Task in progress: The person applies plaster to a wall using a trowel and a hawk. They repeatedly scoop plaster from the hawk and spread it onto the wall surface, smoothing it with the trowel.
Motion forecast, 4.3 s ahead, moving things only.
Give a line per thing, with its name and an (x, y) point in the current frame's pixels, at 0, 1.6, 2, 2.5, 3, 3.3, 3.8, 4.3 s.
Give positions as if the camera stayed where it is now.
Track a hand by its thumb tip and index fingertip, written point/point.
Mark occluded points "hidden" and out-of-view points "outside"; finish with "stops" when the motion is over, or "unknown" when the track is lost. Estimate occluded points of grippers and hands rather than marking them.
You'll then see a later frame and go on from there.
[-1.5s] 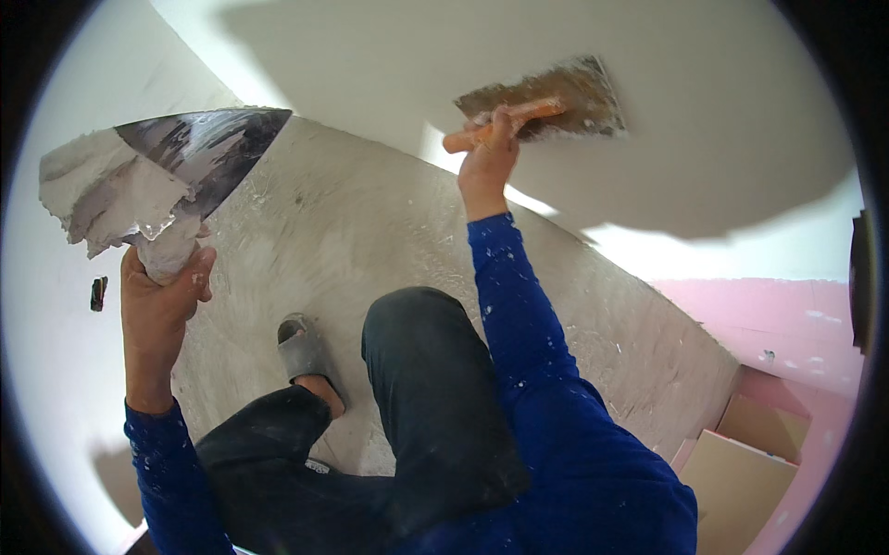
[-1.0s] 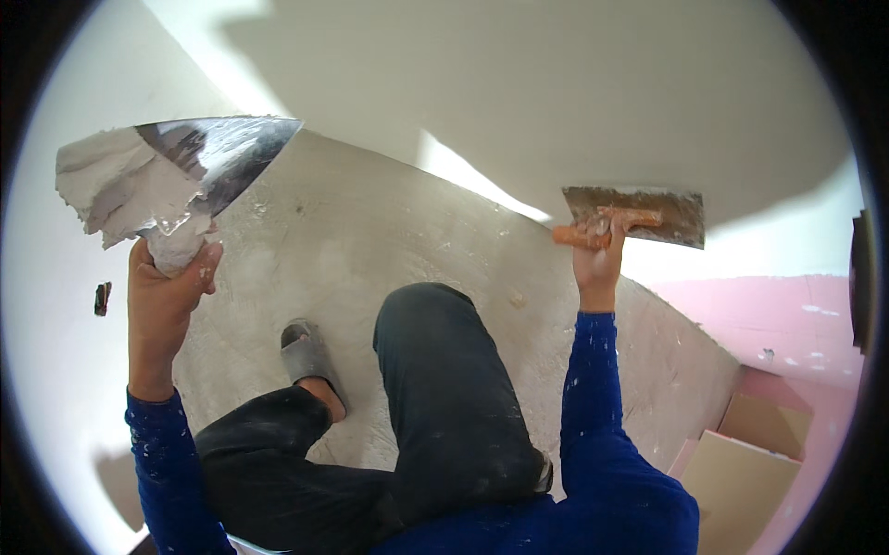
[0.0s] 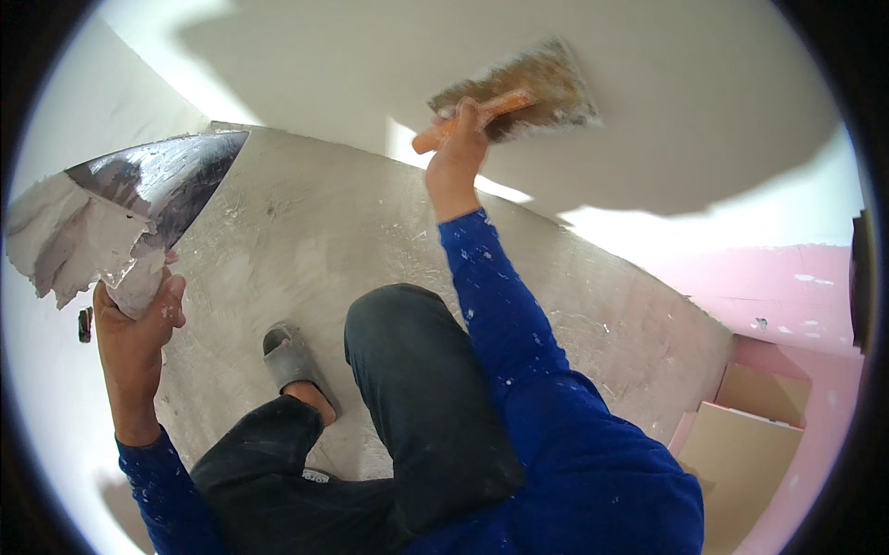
plastering trowel with orange handle: (514, 101) (368, 45) (561, 155) (502, 225) (408, 94) (415, 88) (527, 126) (544, 185)
wide steel putty knife with plaster: (122, 215) (228, 140) (42, 194) (60, 238) (78, 270) (80, 261) (120, 190) (106, 221)
left hand: (177, 280)/(163, 257) (231, 243)/(228, 197) (95, 233)/(102, 206) unknown
right hand: (469, 102)/(456, 108) (319, 166)/(327, 223) (501, 203)/(486, 216) (456, 245)/(450, 253) (364, 114)/(362, 127) (373, 100)/(369, 110) (494, 121)/(487, 122) (507, 181)/(499, 187)

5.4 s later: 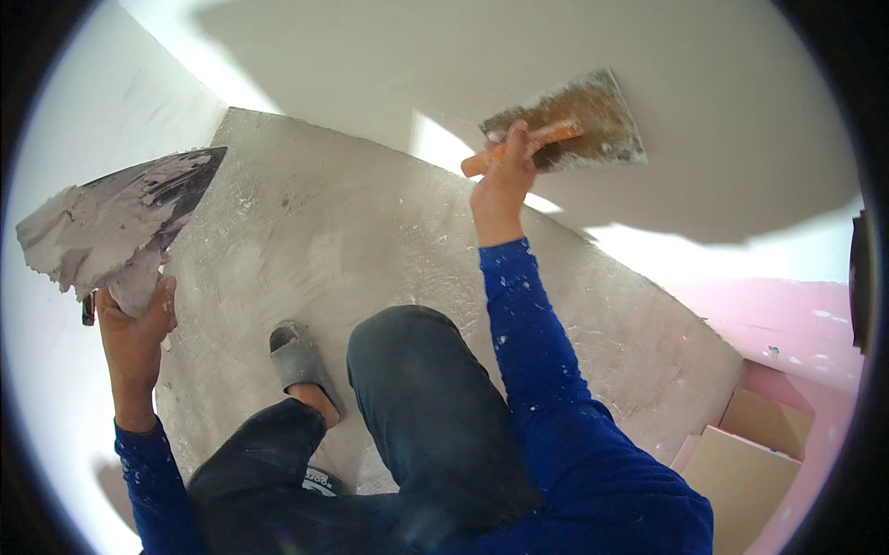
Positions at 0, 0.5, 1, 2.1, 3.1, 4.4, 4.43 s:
plastering trowel with orange handle: (563, 129) (671, 215) (453, 145) (542, 34) (528, 4) (478, 134) (480, 133)
wide steel putty knife with plaster: (118, 225) (102, 202) (97, 269) (136, 344) (135, 357) (90, 307) (91, 309)
left hand: (167, 278)/(155, 261) (153, 256)/(145, 245) (133, 286)/(130, 266) (145, 311)/(140, 290) (148, 315)/(139, 295) (153, 324)/(140, 305) (153, 324)/(140, 306)
right hand: (525, 125)/(507, 130) (629, 225)/(619, 226) (461, 199)/(469, 189) (527, 137)/(537, 132) (511, 104)/(519, 98) (486, 187)/(494, 174) (486, 185)/(495, 173)

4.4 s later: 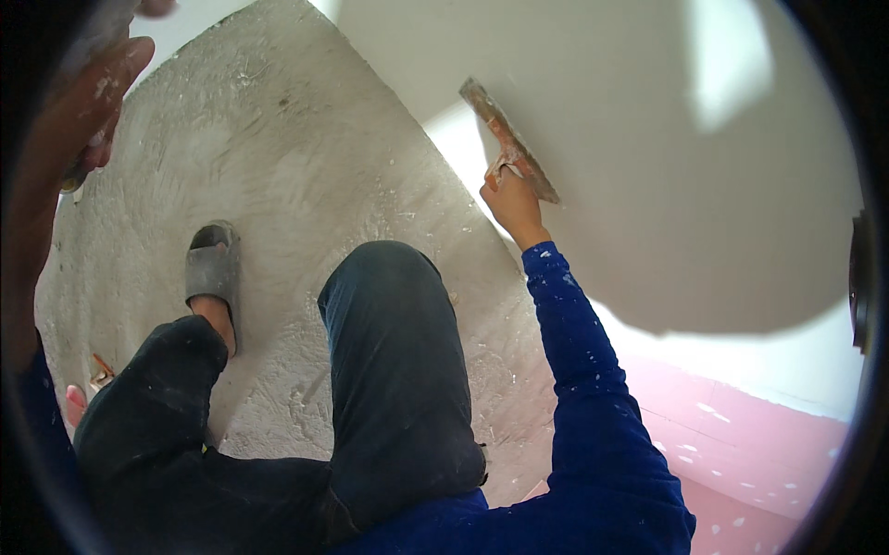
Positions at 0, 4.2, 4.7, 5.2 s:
plastering trowel with orange handle: (508, 142) (516, 197) (605, 141) (548, 220)
left hand: (138, 109)/(140, 76) (161, 62)/(176, 10) (207, 29)/outside (154, 53)/(166, 20)
right hand: (489, 184)/(498, 179) (497, 233)/(506, 231) (559, 174)/(568, 173) (522, 258)/(522, 255)

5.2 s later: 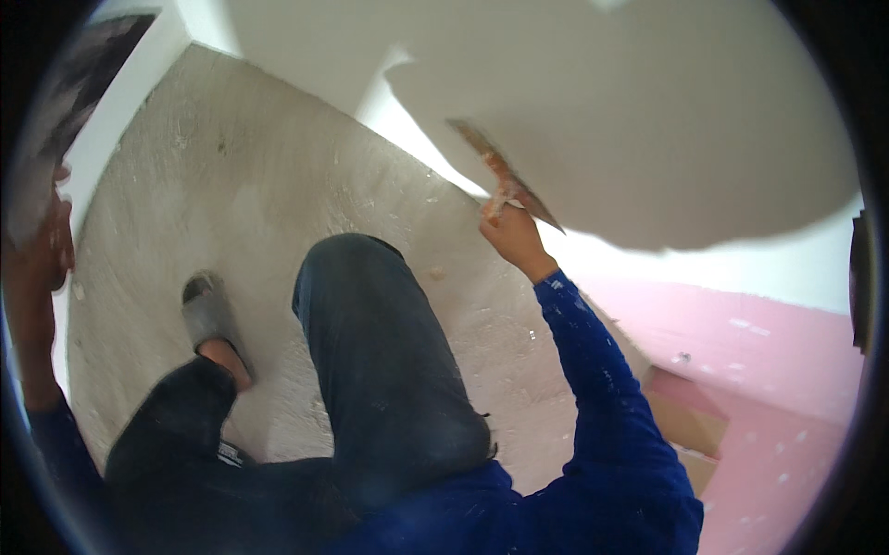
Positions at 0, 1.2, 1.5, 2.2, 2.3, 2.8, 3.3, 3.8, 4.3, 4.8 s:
plastering trowel with orange handle: (503, 171) (587, 125) (485, 139) (568, 114) (545, 142) (490, 163) (576, 65) (508, 201) (528, 128) (648, 199)
wide steel putty knife with plaster: (58, 125) hidden hidden hidden hidden (58, 104) (92, 79) (69, 107) (73, 108) (78, 88)
right hand: (486, 218)/(488, 214) (536, 174)/(536, 172) (463, 183)/(478, 193) (520, 163)/(529, 169) (513, 191)/(522, 195) (478, 198)/(488, 197) (521, 113)/(533, 122) (500, 236)/(511, 238) (507, 173)/(518, 178) (592, 210)/(586, 225)

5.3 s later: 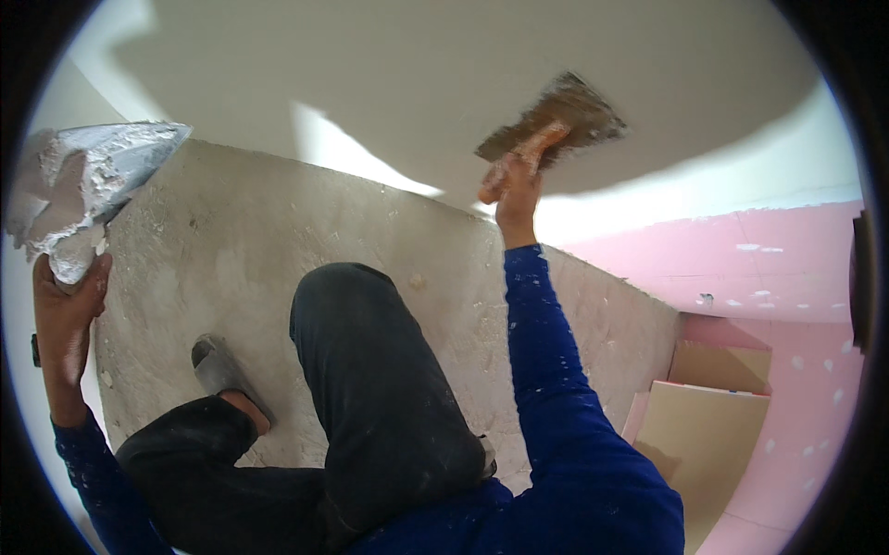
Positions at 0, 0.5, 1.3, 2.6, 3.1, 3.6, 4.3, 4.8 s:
plastering trowel with orange handle: (551, 129) (474, 207) (604, 54) (424, 245) (485, 142) (360, 204) (604, 244) (471, 234)
wide steel putty knife with plaster: (86, 183) (66, 200) (72, 200) (172, 347) (305, 227) (377, 270) (238, 204) (225, 253)
left hand: (102, 258)/(77, 241) (88, 280)/(65, 269) (88, 270)/(71, 258) (209, 400)/(197, 379) (316, 311)/(314, 283) (356, 346)/(355, 301) (282, 256)/(277, 247) (253, 294)/(244, 288)
right hand: (509, 156)/(509, 160) (463, 242)/(478, 242) (549, 114)/(555, 132) (419, 297)/(432, 297) (471, 274)/(482, 295) (364, 345)/(396, 376) (555, 291)/(568, 282) (464, 258)/(475, 250)

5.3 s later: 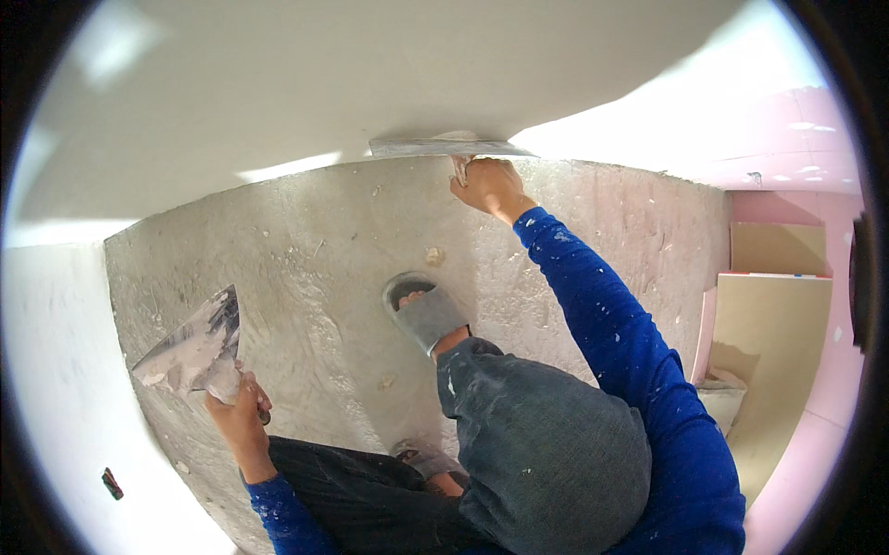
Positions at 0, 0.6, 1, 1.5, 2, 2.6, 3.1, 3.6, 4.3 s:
plastering trowel with orange handle: (454, 147) (570, 77) (454, 152) (449, 149) (460, 44) (457, 145) (418, 91) outside (487, 137)
wide steel putty knife with plaster: (199, 351) (215, 333) (213, 340) (209, 352) (224, 350) (214, 365) (218, 373) (227, 364) (225, 388)
left hand: (247, 370)/(237, 363) (259, 364)/(249, 355) (257, 367)/(245, 359) (251, 376)/(240, 368) (262, 380)/(253, 373) (255, 391)/(239, 388) (248, 394)/(230, 391) (258, 391)/(243, 379) (259, 410)/(239, 395)
right hand: (455, 182)/(469, 174) (547, 134)/(562, 147) (459, 188)/(473, 182) (453, 179)/(469, 176) (437, 109)/(459, 117) (466, 182)/(486, 184) (420, 142)/(446, 150) (540, 75)/(548, 94) (488, 169)/(509, 168)

